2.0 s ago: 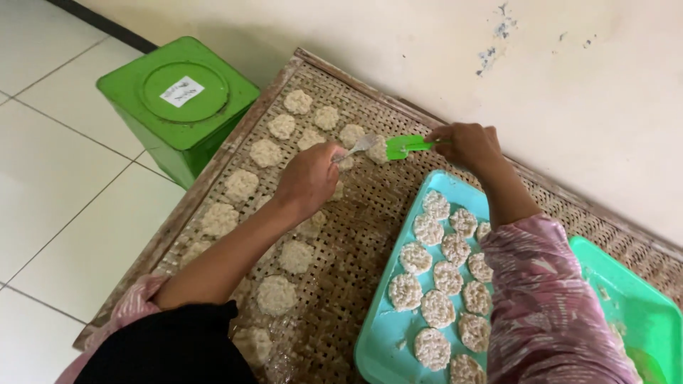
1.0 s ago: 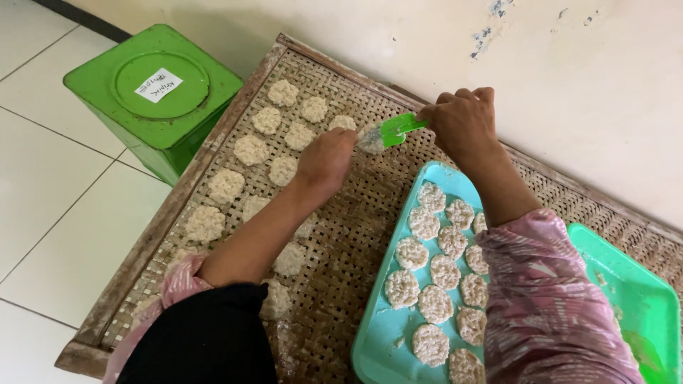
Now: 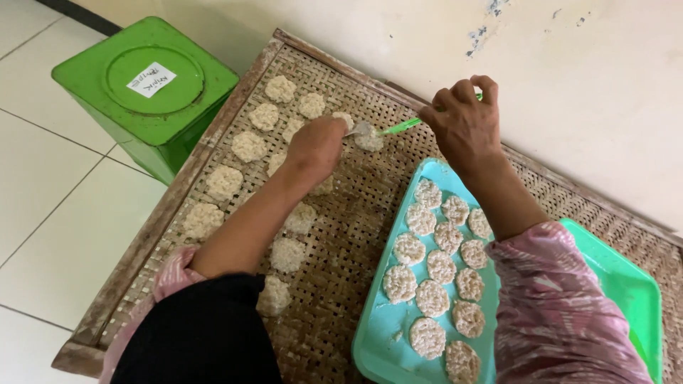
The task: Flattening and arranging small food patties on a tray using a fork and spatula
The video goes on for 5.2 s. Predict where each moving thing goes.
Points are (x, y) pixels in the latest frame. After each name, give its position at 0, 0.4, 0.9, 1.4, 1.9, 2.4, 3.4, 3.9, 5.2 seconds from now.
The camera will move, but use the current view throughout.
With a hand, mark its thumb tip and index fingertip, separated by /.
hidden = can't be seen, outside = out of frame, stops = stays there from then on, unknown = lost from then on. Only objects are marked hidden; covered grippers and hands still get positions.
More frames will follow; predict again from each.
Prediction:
metal fork: (355, 130) (356, 127) (347, 130) (347, 134) (350, 138) (352, 140) (364, 146) (365, 144) (395, 308)
green plastic spatula: (408, 124) (400, 131) (401, 139) (407, 119) (413, 132) (416, 129) (410, 133) (409, 125) (455, 366)
left hand: (332, 141)/(340, 140) (332, 137)/(339, 137) (329, 138)/(334, 139) (326, 142)/(332, 146) (325, 144)/(334, 146) (331, 146)/(335, 153) (344, 154)/(343, 156) (342, 155)/(346, 156) (382, 349)/(381, 328)
right hand: (451, 119)/(434, 116) (440, 132)/(429, 131) (433, 130)/(427, 130) (448, 106)/(439, 110) (451, 127)/(442, 131) (453, 131)/(444, 130) (448, 136)/(435, 133) (443, 133)/(432, 131) outside/(478, 363)

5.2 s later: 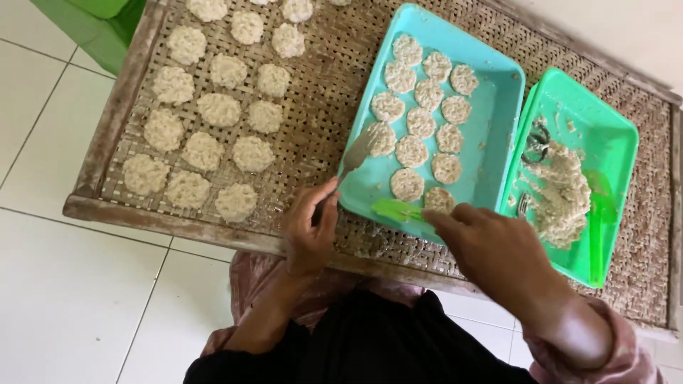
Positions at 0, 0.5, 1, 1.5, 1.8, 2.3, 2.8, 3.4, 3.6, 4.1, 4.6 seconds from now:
green plastic spatula: (407, 213) (395, 210) (394, 210) (394, 215) (389, 176) (412, 159) (413, 166) (423, 156) (417, 154) (424, 159) (419, 139)
right hand: (446, 238)/(428, 209) (435, 241)/(413, 206) (434, 240)/(414, 208) (437, 252)/(416, 215) (429, 208)/(415, 181) (455, 176)/(440, 165) (450, 175)/(437, 170) (464, 173)/(450, 164) (455, 173)/(444, 163) (460, 176)/(449, 167) (454, 155)/(444, 148)

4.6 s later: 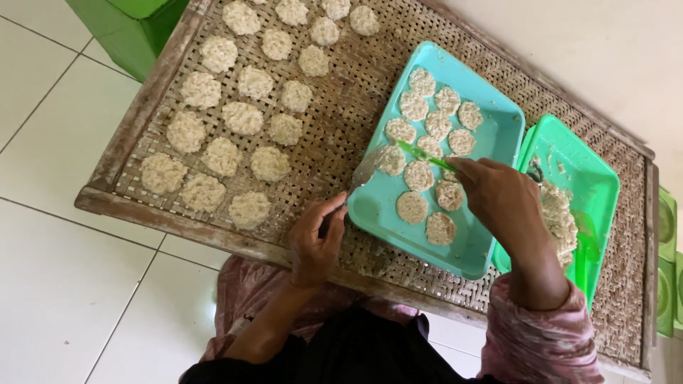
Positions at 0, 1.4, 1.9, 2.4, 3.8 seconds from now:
metal fork: (360, 177) (363, 175) (363, 176) (360, 173) (341, 31)
green plastic spatula: (428, 157) (448, 148) (442, 165) (432, 162) (398, 32)
small round pale patty: (390, 160) (390, 160) (390, 160) (391, 162) (359, 36)
left hand: (339, 210)/(343, 193) (345, 212)/(346, 195) (341, 210)/(345, 195) (339, 209)/(342, 192) (324, 55)/(329, 42)
right hand: (460, 174)/(450, 167) (484, 162)/(475, 145) (475, 178)/(466, 169) (466, 169)/(451, 167) (422, 35)/(418, 27)

